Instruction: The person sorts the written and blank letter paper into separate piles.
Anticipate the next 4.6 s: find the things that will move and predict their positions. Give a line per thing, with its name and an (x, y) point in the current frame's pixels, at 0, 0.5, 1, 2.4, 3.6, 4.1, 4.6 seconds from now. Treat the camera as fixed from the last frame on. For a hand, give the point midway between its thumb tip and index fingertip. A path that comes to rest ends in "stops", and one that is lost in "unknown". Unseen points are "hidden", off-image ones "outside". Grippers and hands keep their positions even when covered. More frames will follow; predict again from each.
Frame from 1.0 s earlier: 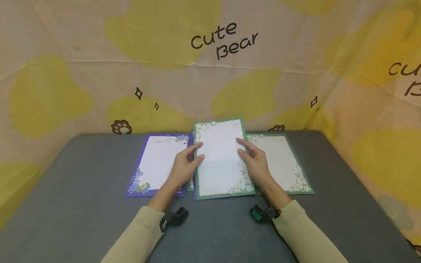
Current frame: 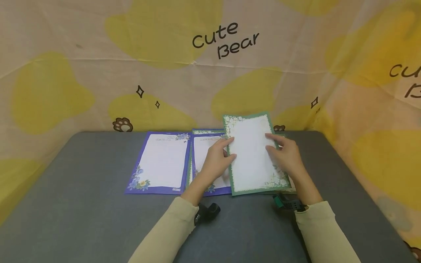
green-bordered letter paper: (254, 153) (275, 153) (275, 161) stops
left hand: (232, 146) (254, 147) (252, 154) (238, 154) (202, 160) (203, 161) (207, 165)
right hand: (265, 141) (289, 140) (288, 149) (288, 153) (264, 146) (231, 159) (224, 167)

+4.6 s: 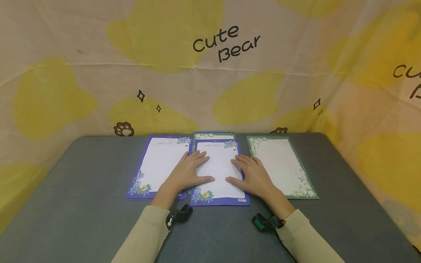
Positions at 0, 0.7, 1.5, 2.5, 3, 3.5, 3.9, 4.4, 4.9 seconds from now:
purple-bordered floral letter paper: (219, 170) (219, 170) (223, 170) (223, 159) (222, 158) (197, 156) (173, 157) (163, 161) (164, 164)
left hand: (209, 168) (208, 166) (208, 163) (203, 154) (200, 153) (174, 150) (151, 150) (141, 153) (143, 157)
right hand: (226, 171) (227, 168) (237, 156) (240, 151) (240, 150) (217, 147) (193, 148) (182, 154) (182, 157)

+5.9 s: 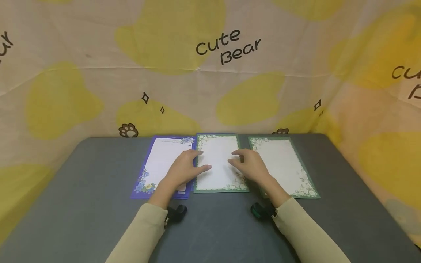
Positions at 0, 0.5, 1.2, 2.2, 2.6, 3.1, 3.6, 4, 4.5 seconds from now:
green-bordered letter paper: (219, 162) (222, 161) (220, 162) (223, 161) (223, 159) (228, 161) (249, 161) (273, 159) (284, 162)
left hand: (203, 160) (211, 165) (208, 164) (209, 162) (202, 152) (209, 156) (229, 155) (252, 152) (261, 155)
right hand: (227, 158) (226, 164) (226, 166) (237, 150) (238, 149) (244, 150) (265, 146) (292, 142) (304, 144)

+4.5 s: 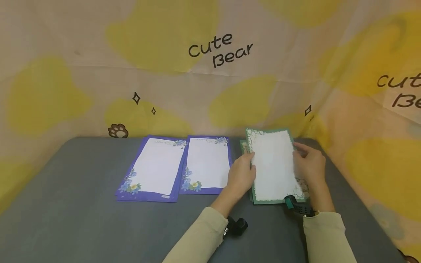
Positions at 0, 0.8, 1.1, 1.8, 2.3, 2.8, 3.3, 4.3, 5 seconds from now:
left hand: (251, 158) (248, 165) (249, 165) (201, 157) (198, 168) (204, 174) (205, 173) (189, 153) (196, 158)
right hand: (293, 148) (283, 158) (282, 160) (282, 159) (282, 159) (282, 159) (252, 154) (235, 161) (233, 160)

